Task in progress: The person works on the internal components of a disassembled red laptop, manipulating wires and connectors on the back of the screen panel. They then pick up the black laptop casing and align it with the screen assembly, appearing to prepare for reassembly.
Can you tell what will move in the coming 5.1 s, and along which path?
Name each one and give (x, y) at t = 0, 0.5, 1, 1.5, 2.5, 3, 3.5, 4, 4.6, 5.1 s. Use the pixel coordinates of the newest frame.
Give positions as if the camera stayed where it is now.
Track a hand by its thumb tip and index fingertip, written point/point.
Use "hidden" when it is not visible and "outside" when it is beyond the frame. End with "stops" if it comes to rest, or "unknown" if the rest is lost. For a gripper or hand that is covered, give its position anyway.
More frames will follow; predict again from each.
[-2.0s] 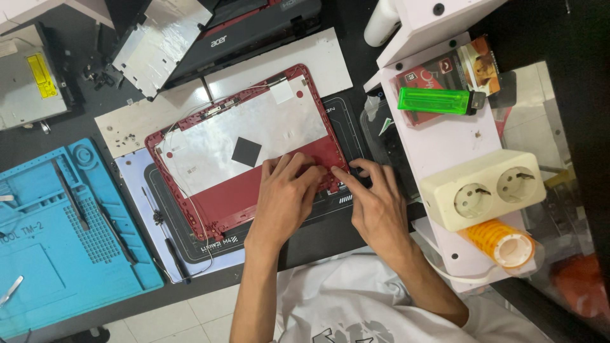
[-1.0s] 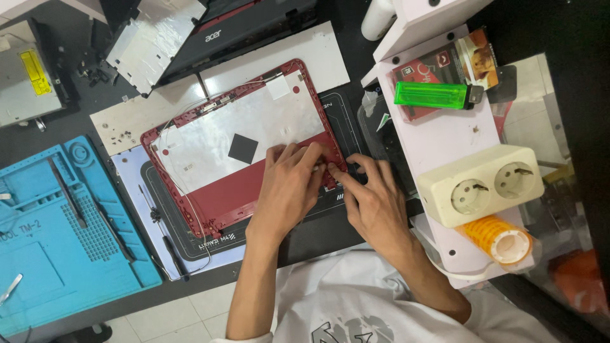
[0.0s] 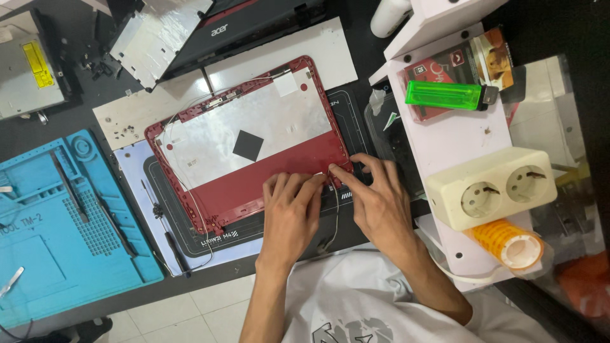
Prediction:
thin display cable with gold connector: (337, 210) (347, 213) (348, 218) (347, 228) (346, 232) (346, 234) (345, 232) (344, 234) stops
left hand: (318, 190)/(322, 175) (317, 193)/(321, 178) (307, 200)/(309, 187) (304, 191)/(307, 178) (303, 195)/(319, 175) (305, 196)/(322, 177) (298, 190)/(308, 174) (302, 211)/(315, 184) (304, 186)/(307, 175) (305, 181)/(304, 177)
right hand: (355, 191)/(332, 166) (340, 188)/(332, 166) (338, 188)/(331, 166) (341, 187)/(331, 173) (344, 191)/(330, 176) (344, 190)/(331, 178) (345, 194)/(328, 176) (343, 195)/(326, 176) (340, 199)/(327, 177) (346, 200)/(324, 179)

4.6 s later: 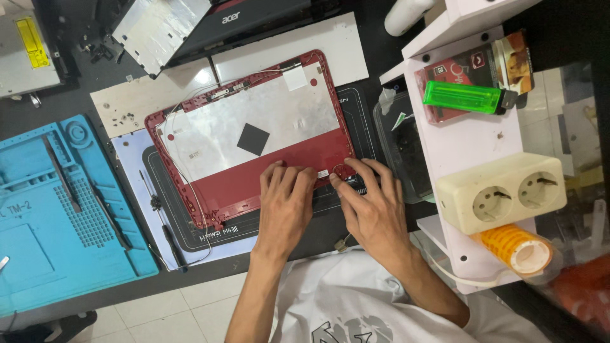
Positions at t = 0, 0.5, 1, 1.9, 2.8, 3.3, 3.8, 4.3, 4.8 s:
thin display cable with gold connector: (345, 237) (344, 236) (344, 237) (343, 236) (343, 207) (337, 207) (327, 201) (321, 200) (306, 203)
left hand: (309, 184)/(313, 173) (310, 179)/(310, 175) (294, 179)/(297, 172) (301, 186)/(296, 177) (353, 227)/(342, 219) (337, 232)/(333, 228) (313, 226)/(316, 206) (306, 220)/(306, 203) (275, 217)/(267, 204)
right hand: (344, 198)/(333, 176) (350, 200)/(330, 178) (356, 206)/(324, 180) (354, 210)/(324, 181) (346, 196)/(344, 180) (344, 195)/(341, 181) (344, 194)/(340, 181) (342, 195)/(340, 182) (337, 195)/(340, 182)

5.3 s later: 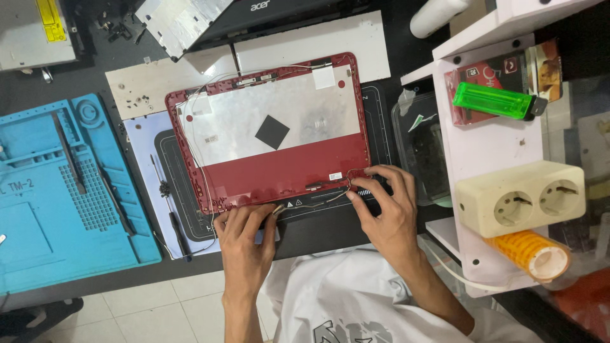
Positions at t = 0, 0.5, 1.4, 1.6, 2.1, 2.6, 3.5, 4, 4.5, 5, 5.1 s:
red laptop screen back cover: (270, 133) (269, 135) (269, 135) (270, 134) (269, 135) (268, 134) (274, 137) (276, 140) (273, 145) (283, 137) (285, 133)
thin display cable with gold connector: (314, 204) (312, 191) (313, 139) (311, 141) (311, 145) (309, 155) (309, 166) (313, 169) (309, 171) (316, 164) (317, 160)
left hand: (274, 217)/(271, 207) (274, 200)/(269, 198) (328, 195)/(323, 175) (328, 188)/(326, 177) (329, 197)/(328, 185) (341, 206)/(345, 191) (335, 216)/(350, 193) (330, 208)/(338, 197) (326, 208)/(328, 202) (310, 197)/(317, 188) (311, 194)/(317, 183)
right hand: (350, 195)/(356, 182) (350, 195)/(356, 181) (352, 194)/(358, 175) (352, 195)/(357, 171) (351, 196)/(357, 172) (353, 197)/(357, 172) (361, 189)/(361, 173) (365, 190)/(365, 177) (363, 191)/(364, 178) (371, 179)/(373, 170) (371, 178)/(371, 167)

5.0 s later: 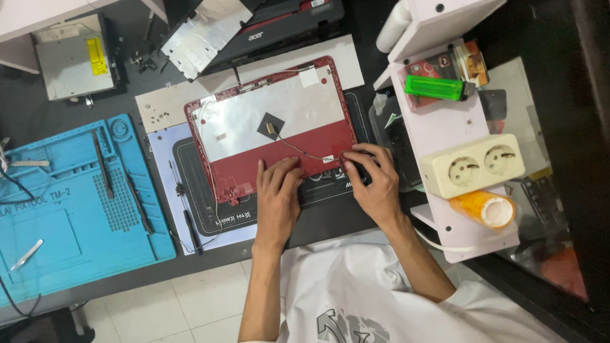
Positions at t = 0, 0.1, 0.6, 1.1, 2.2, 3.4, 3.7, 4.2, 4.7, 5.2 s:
red laptop screen back cover: (271, 129) (272, 125) (271, 121) (273, 123) (269, 120) stops
thin display cable with gold connector: (299, 152) (300, 148) (298, 144) (301, 147) (293, 145) (297, 166) (319, 159) (321, 158) (312, 159) (307, 162)
left hand: (296, 182)/(301, 172) (297, 178)/(301, 167) (336, 182)/(333, 171) (329, 183)/(339, 172) (322, 164)/(320, 156) (323, 164)/(322, 156) (312, 172)/(322, 156) (313, 159)/(315, 150) (290, 170)/(297, 154) (280, 178)/(296, 159)
right hand: (348, 163)/(348, 153) (348, 163)/(346, 152) (344, 161)/(343, 150) (346, 160)/(345, 150) (344, 159)/(339, 155) (345, 164)/(332, 155) (345, 165)/(331, 155) (344, 165)/(331, 156) (345, 165)/(332, 156) (336, 168)/(323, 158)

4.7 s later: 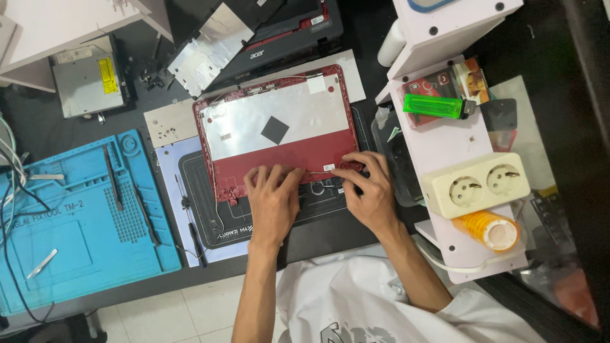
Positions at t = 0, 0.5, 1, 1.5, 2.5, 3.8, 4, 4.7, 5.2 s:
thin display cable with gold connector: (315, 172) (311, 174) (301, 174) (282, 179) (284, 181) (293, 180) stops
black cover plate with silver foil: (224, 37) (224, 37) (224, 37) (224, 37) (224, 37) (220, 37) (216, 43) (102, 128) (93, 144)
left hand: (293, 184)/(300, 168) (283, 191)/(299, 173) (266, 188)/(277, 176) (260, 188)/(262, 177) (261, 208)/(257, 190) (188, 95)/(155, 85) (184, 101)/(170, 95) (110, 198)/(111, 193) (109, 196)/(121, 193)
right hand: (347, 179)/(334, 170) (338, 182)/(326, 172) (328, 178)/(324, 171) (288, 187)/(282, 180) (287, 190)/(282, 180) (296, 177)/(307, 179) (302, 171)/(307, 173) (305, 171)/(313, 171) (305, 169)/(319, 178)

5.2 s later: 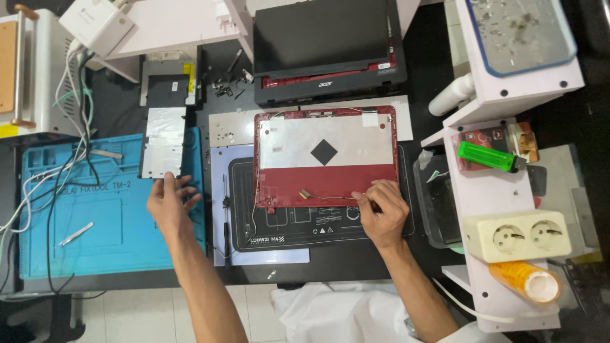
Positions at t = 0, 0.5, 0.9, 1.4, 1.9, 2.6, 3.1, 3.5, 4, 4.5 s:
left hand: (168, 173)/(176, 173) (224, 139)/(221, 132) (258, 76)/(246, 66) (262, 71)/(249, 72) (263, 65)/(252, 67) (251, 64)/(249, 66) (258, 76)/(256, 73) (262, 97)/(259, 99) (264, 125)/(261, 124) (273, 125)/(272, 112)
right hand: (355, 188)/(366, 200) (348, 180)/(359, 186) (377, 62)/(389, 44) (365, 56)/(389, 30) (369, 44)/(390, 41) (379, 42)/(395, 28) (383, 45)/(395, 23) (368, 99)/(364, 92) (356, 117)/(357, 106) (359, 116)/(360, 109)

